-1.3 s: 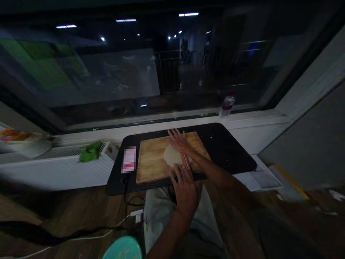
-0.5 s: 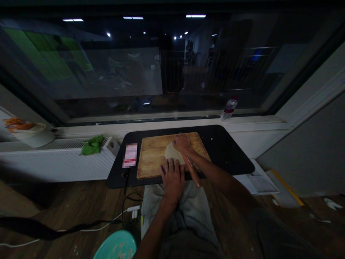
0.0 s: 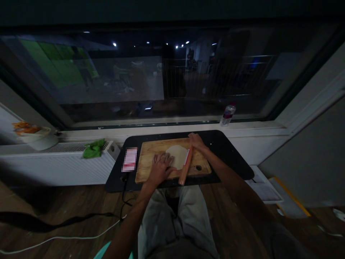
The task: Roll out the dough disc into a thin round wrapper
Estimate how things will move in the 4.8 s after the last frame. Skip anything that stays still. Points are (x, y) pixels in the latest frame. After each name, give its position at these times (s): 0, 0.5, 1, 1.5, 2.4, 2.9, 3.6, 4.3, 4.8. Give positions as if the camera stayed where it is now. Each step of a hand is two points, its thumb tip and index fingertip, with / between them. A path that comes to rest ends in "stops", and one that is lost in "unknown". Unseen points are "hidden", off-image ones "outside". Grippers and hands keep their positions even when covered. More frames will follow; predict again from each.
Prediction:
wooden rolling pin with red label: (187, 163) (181, 145) (179, 145) (177, 146) (174, 151) (174, 157) (174, 163) (175, 154) (174, 157)
left hand: (173, 167)/(173, 158) (164, 155)/(163, 148) (188, 157)/(180, 147) (163, 147)/(163, 147) (164, 145)/(164, 142) (162, 153)/(163, 149) (161, 163)/(162, 157) (164, 148)/(165, 141) (168, 141)/(166, 136)
right hand: (190, 135)/(187, 138) (203, 127)/(198, 133) unknown

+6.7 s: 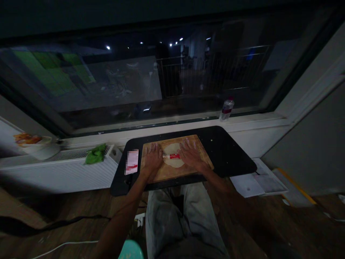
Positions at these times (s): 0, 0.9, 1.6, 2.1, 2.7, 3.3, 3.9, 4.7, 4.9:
wooden rolling pin with red label: (172, 156) (173, 156) (175, 161) (175, 164) (174, 156) (178, 162) (179, 164) (172, 151) (172, 154)
left hand: (160, 153)/(159, 146) (161, 157)/(161, 148) (162, 162)/(163, 154) (162, 164)/(164, 155) (164, 158)/(164, 152) (170, 165)/(168, 158) (170, 169)/(170, 159) unknown
right hand: (179, 151)/(179, 143) (183, 146)/(182, 136) (187, 154)/(188, 142) (189, 158)/(191, 146) (178, 142)/(179, 134) (186, 152)/(183, 141) (189, 154)/(188, 143) (183, 140)/(183, 132) (183, 143)/(184, 135)

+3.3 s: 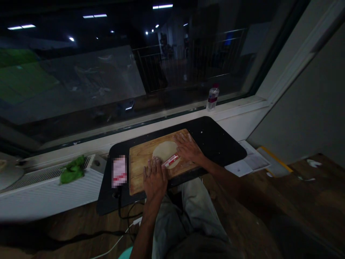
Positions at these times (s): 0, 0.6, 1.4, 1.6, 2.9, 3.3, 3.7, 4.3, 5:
wooden rolling pin with red label: (171, 160) (172, 163) (163, 150) (164, 152) (163, 164) (164, 155) (163, 151) (164, 158) (164, 165)
right hand: (178, 148)/(173, 137) (180, 150)/(179, 139) (172, 137)/(172, 128) (173, 140)/(173, 130) (173, 159)/(173, 144) (172, 141)/(173, 130) (172, 136)/(170, 127) (170, 150)/(168, 140) (170, 158)/(168, 148)

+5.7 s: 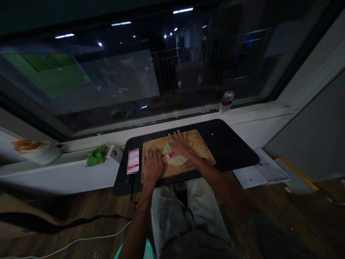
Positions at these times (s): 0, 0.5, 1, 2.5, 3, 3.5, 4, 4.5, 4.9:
wooden rolling pin with red label: (169, 156) (171, 160) (175, 162) (172, 159) (173, 158) (175, 158) (172, 164) (174, 153) (171, 151)
left hand: (161, 159)/(159, 151) (166, 162)/(164, 154) (170, 169)/(169, 159) (162, 141)/(159, 138) (163, 143)/(160, 137) (164, 146)/(163, 140) (161, 160)/(159, 151) (158, 142)/(159, 139) (158, 143)/(160, 143)
right hand: (169, 143)/(169, 134) (175, 149)/(170, 139) (179, 152)/(175, 142) (182, 159)/(184, 147) (181, 158)/(184, 148) (185, 149)/(186, 140) (184, 159)/(184, 148) (181, 136)/(182, 131) (180, 129)/(179, 131)

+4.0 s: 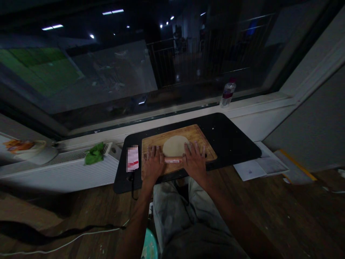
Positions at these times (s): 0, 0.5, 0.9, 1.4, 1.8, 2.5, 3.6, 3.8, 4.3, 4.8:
wooden rolling pin with red label: (172, 160) (174, 149) (171, 147) (170, 145) (170, 148) (174, 139) (175, 141) (175, 142) (175, 146) (176, 153)
left hand: (161, 156)/(159, 147) (158, 138)/(158, 136) (158, 139)/(160, 139) (156, 133)/(156, 134) (159, 140)/(159, 145) (162, 131)/(161, 135) (161, 134)/(158, 131) (161, 136)/(159, 131) (162, 147)/(163, 143) (163, 156)/(163, 150)
right hand: (184, 155)/(184, 143) (181, 131)/(182, 126) (180, 124)/(178, 126) (176, 123)/(174, 126) (174, 137)/(175, 140) (178, 129)/(179, 131) unknown

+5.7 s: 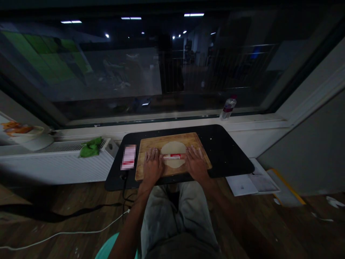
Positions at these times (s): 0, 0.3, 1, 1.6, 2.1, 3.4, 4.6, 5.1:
wooden rolling pin with red label: (174, 156) (173, 151) (173, 163) (173, 167) (174, 170) (173, 166) (173, 158) (172, 151)
left hand: (160, 156)/(159, 149) (162, 149)/(162, 144) (154, 171)/(161, 162) (153, 173)/(161, 165) (159, 173)/(161, 170) (160, 167)/(163, 163) (159, 161)/(163, 156) (160, 154)/(163, 151)
right hand: (186, 157)/(184, 148) (183, 147)/(182, 142) (189, 166)/(183, 159) (190, 167)/(183, 162) (189, 171)/(183, 167) (189, 166)/(182, 161) (188, 158)/(181, 153) (184, 154)/(179, 146)

